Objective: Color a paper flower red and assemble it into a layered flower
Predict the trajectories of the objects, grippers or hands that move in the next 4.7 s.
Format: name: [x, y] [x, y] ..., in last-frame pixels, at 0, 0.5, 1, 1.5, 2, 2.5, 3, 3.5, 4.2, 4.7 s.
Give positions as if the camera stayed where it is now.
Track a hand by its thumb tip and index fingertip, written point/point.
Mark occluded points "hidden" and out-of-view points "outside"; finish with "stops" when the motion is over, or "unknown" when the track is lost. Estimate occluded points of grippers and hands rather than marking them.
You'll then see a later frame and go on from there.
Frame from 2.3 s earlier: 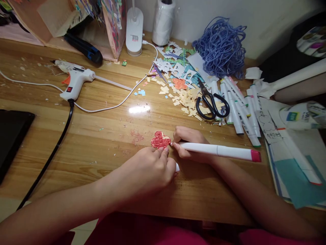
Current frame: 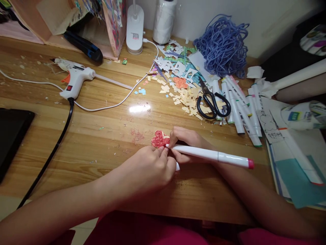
white marker with red end: [212, 155] [207, 141] [202, 147] [200, 145] [201, 145] [203, 143] [195, 121] [198, 134] stops
white marker cap: [177, 167] [176, 157] stops
left hand: [171, 166]/[169, 161] [176, 160]/[170, 157] [176, 157]/[168, 157] [175, 156]/[167, 157] [176, 158]/[169, 153] [175, 158]/[168, 154] [172, 157]/[165, 158] stops
right hand: [175, 149]/[175, 150] [171, 138]/[174, 137] [170, 139]/[170, 139] [169, 138]/[171, 137] [170, 138]/[171, 137] [169, 138]/[172, 138] [163, 125]/[174, 132] [163, 129]/[174, 136] stops

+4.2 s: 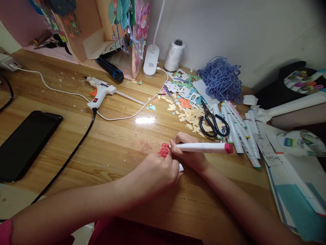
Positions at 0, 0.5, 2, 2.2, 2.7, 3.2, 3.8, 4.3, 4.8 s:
white marker with red end: [202, 148] [203, 150] [204, 147] [202, 147] [206, 146] [208, 148] [208, 153] [207, 152] [208, 149]
right hand: [171, 141]/[179, 149] [172, 141]/[179, 150] [173, 145]/[180, 150] [172, 145]/[179, 150] [173, 148]/[181, 150] [174, 148]/[181, 152] [174, 148]/[181, 153] [174, 147]/[181, 151] [174, 145]/[183, 151]

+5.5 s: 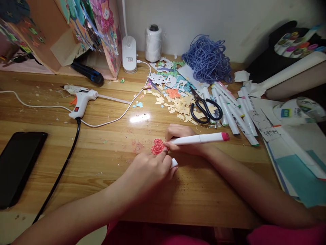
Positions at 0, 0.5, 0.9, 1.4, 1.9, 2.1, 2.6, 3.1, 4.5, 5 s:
white marker with red end: [198, 139] [199, 137] [198, 131] [199, 133] [197, 133] [197, 133] [196, 128] stops

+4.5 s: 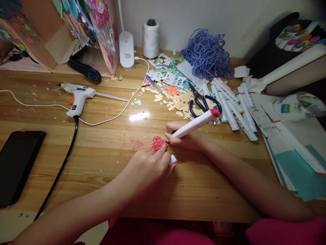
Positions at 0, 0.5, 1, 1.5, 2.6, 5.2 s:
white marker with red end: [195, 125] [193, 123] [193, 122] [191, 128] [190, 122] [267, 136]
white marker cap: [173, 159] [173, 159] [172, 159] [172, 159] [170, 150] hidden
left hand: [173, 162]/[165, 164] [173, 162]/[166, 164] [172, 159]/[166, 162] [172, 160]/[165, 164] [170, 155]/[163, 161] unknown
right hand: [166, 136]/[175, 138] [166, 136]/[174, 139] [167, 136]/[176, 138] [166, 140]/[177, 141] [166, 135]/[176, 139] [289, 123]/[274, 113]

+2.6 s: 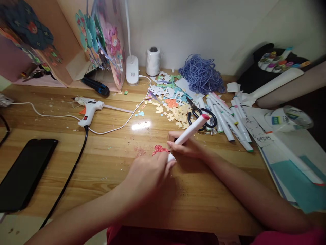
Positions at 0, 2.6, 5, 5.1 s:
white marker with red end: [190, 131] [280, 146] [275, 147] [275, 147]
right hand: [167, 144]/[176, 148] [280, 134]/[265, 125] unknown

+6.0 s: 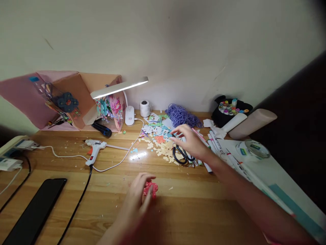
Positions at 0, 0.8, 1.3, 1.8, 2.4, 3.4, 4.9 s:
red paper flower: [151, 190] [153, 193] [153, 193] [146, 186] [143, 182] [165, 175] [165, 175]
orange paper flower: [160, 140] [160, 140] [160, 140] [164, 165] [163, 171] [164, 167] [163, 167]
left hand: [154, 187]/[159, 182] [152, 193]/[152, 182] [152, 191]/[151, 180] [143, 179]/[141, 173] [143, 177]/[138, 172] [162, 166]/[158, 163] [160, 165]/[156, 164]
right hand: [171, 136]/[171, 132] [164, 141]/[166, 140] [162, 142]/[161, 138] [164, 164]/[163, 160] [164, 171]/[169, 168] [166, 168]/[168, 166] [167, 166]/[168, 166]

